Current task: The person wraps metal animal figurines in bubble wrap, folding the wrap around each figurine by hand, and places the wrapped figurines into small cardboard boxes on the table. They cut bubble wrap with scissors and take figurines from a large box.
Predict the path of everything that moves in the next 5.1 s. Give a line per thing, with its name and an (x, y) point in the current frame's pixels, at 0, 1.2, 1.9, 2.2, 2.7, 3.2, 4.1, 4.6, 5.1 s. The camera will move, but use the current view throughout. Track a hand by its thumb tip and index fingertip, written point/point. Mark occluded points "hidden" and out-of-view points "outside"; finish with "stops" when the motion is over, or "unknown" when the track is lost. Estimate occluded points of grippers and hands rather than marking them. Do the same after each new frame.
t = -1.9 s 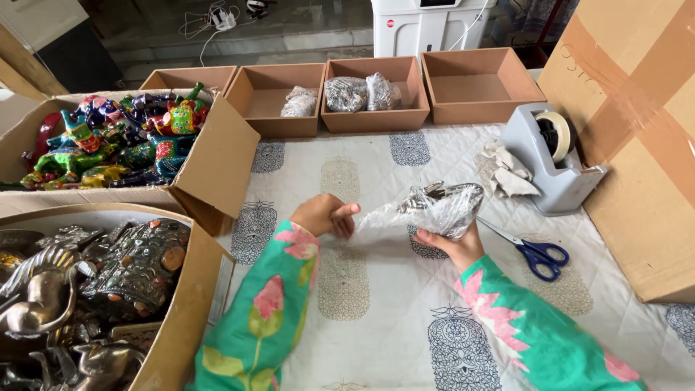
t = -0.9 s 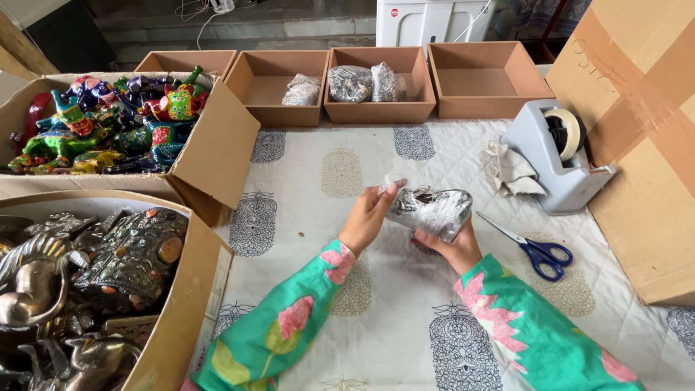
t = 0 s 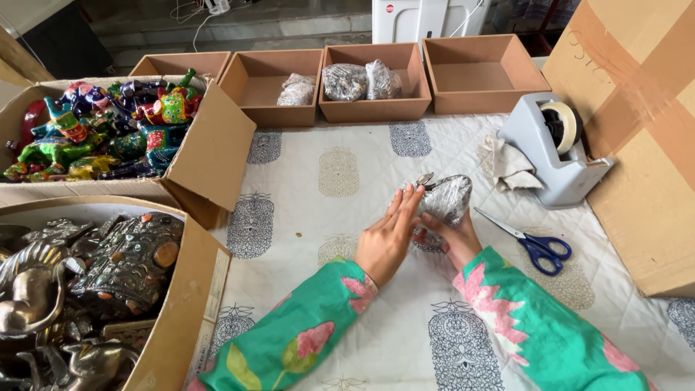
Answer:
bubble-wrapped metal figurine: (442, 202) (433, 209) (430, 210) (431, 208) (425, 209) (423, 214) (426, 218) stops
left hand: (401, 220)/(418, 191) (417, 217)/(414, 206) (417, 217)/(407, 201) (419, 218)/(407, 199) (417, 218)/(401, 209) (413, 218)/(400, 210) stops
right hand: (424, 219)/(435, 190) (425, 228)/(429, 203) (419, 235)/(449, 197) (423, 233)/(452, 195) (415, 239)/(445, 194) (415, 242)/(441, 195) (477, 199)/(483, 176) (593, 151)/(607, 145) (584, 155)/(597, 156)

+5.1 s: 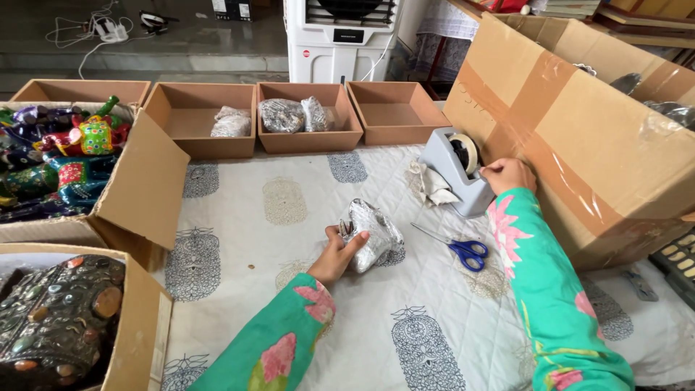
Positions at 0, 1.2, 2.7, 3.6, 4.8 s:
strip of clear tape: hidden (495, 173) (500, 187) (374, 239) (375, 242)
right hand: (480, 171)/(488, 171) (494, 163)/(494, 163) (499, 193)/(513, 185) (374, 247)/(384, 241) (374, 246)/(392, 231)

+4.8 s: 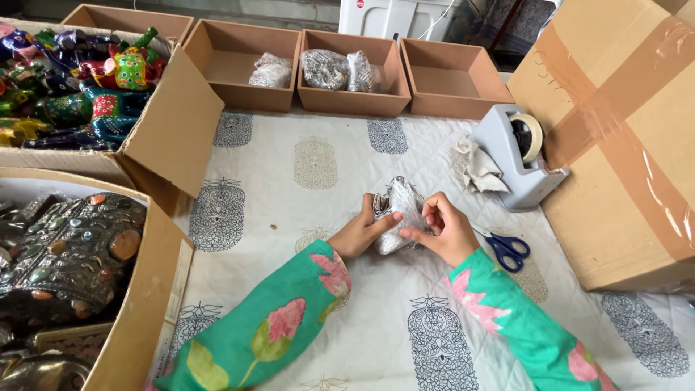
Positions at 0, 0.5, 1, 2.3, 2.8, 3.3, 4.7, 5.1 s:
bubble-wrapped metal figurine: (399, 215) (401, 216) (416, 223) (423, 224) (434, 219) (416, 223) (424, 225) (422, 223)
left hand: (398, 216)/(380, 205) (398, 216)/(382, 205) (397, 235)/(401, 212) (416, 241)/(408, 219) (417, 237)/(416, 224) (400, 220)/(396, 214) (413, 240)/(419, 231) (425, 250)/(418, 225)
right hand: (405, 229)/(427, 216) (412, 227)/(432, 216) (443, 206)/(427, 199) (417, 252)/(424, 192) (423, 223)/(428, 195) (436, 219)/(457, 204) (436, 223)/(434, 215) (431, 214)/(436, 207)

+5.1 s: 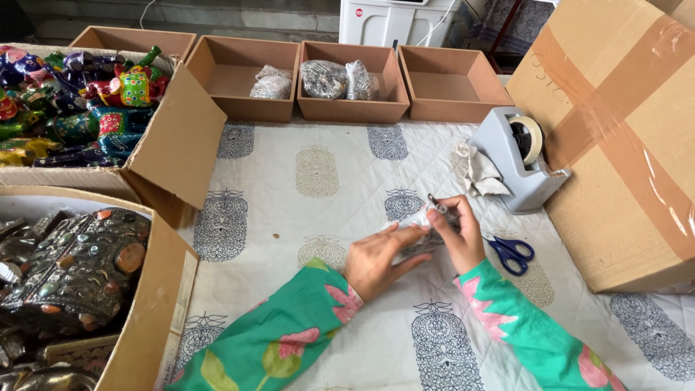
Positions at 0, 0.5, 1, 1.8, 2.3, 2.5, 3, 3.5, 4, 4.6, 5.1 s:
left hand: (424, 254)/(415, 228) (420, 260)/(437, 227) (412, 229)/(386, 187) (416, 238)/(406, 215) (415, 237)/(404, 215) stops
right hand: (429, 217)/(434, 210) (441, 210)/(441, 198) (433, 213)/(433, 198) (527, 173)/(536, 163) (549, 167)/(548, 162) (552, 164)/(556, 159) (553, 165)/(560, 157) (542, 171)/(565, 158) (546, 167)/(575, 163) (550, 169)/(593, 157) (560, 181)/(586, 171)

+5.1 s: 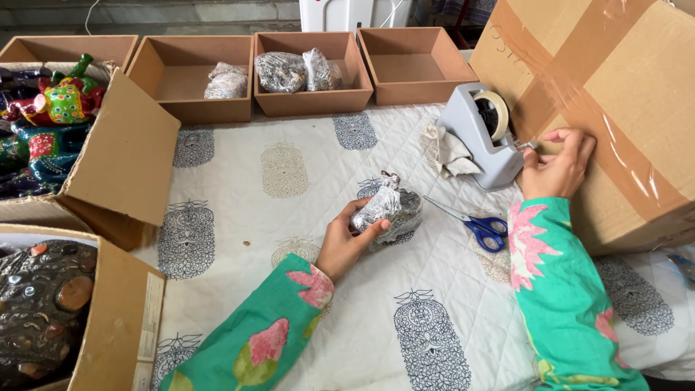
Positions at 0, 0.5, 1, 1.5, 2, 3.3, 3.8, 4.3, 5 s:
bubble-wrapped metal figurine: (389, 212) (388, 212) (387, 212) (383, 209) (385, 208) (386, 210) (389, 215) (390, 215) (377, 204)
strip of clear tape: (528, 146) (528, 144) (428, 192) (403, 206) (404, 199) (415, 199) (409, 208) (410, 211) (389, 220)
left hand: (387, 222)/(374, 202) (387, 222)/(375, 202) (387, 224)/(375, 201) (392, 231)/(376, 202) (394, 234)/(377, 202) (393, 232)/(376, 201) (400, 242)/(383, 202) (400, 244)/(383, 203) (384, 223)/(366, 199)
right hand: (528, 150)/(552, 137) (532, 160)/(550, 139) (434, 193)/(461, 170) (397, 212)/(416, 194) (400, 210)/(418, 190) (414, 211)/(425, 181) (409, 216)/(418, 193) (409, 220)/(419, 194) (394, 222)/(401, 207)

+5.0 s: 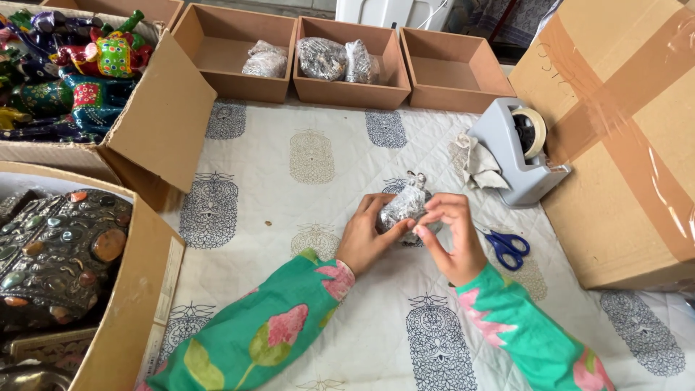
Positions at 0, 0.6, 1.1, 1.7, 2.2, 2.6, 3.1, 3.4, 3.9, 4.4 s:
bubble-wrapped metal figurine: (405, 206) (404, 203) (404, 202) (406, 206) (409, 207) (408, 209) (415, 214) (423, 221) (419, 231) (435, 201)
left hand: (411, 227)/(394, 200) (405, 219)/(405, 216) (407, 230)/(405, 223) (407, 229)/(403, 222) (411, 235)/(412, 225) (413, 243)/(417, 234) (412, 247)/(418, 239) (417, 253)/(393, 219) (407, 270)/(433, 266) (388, 215)/(389, 204)
right hand: (422, 227)/(433, 214) (417, 224)/(428, 210) (415, 226)/(421, 216) (418, 227)/(421, 217) (437, 212)/(435, 209) (432, 212)/(431, 211) (451, 201)/(465, 201) (464, 192)/(448, 195) (440, 213)/(427, 202) (452, 210)/(464, 183)

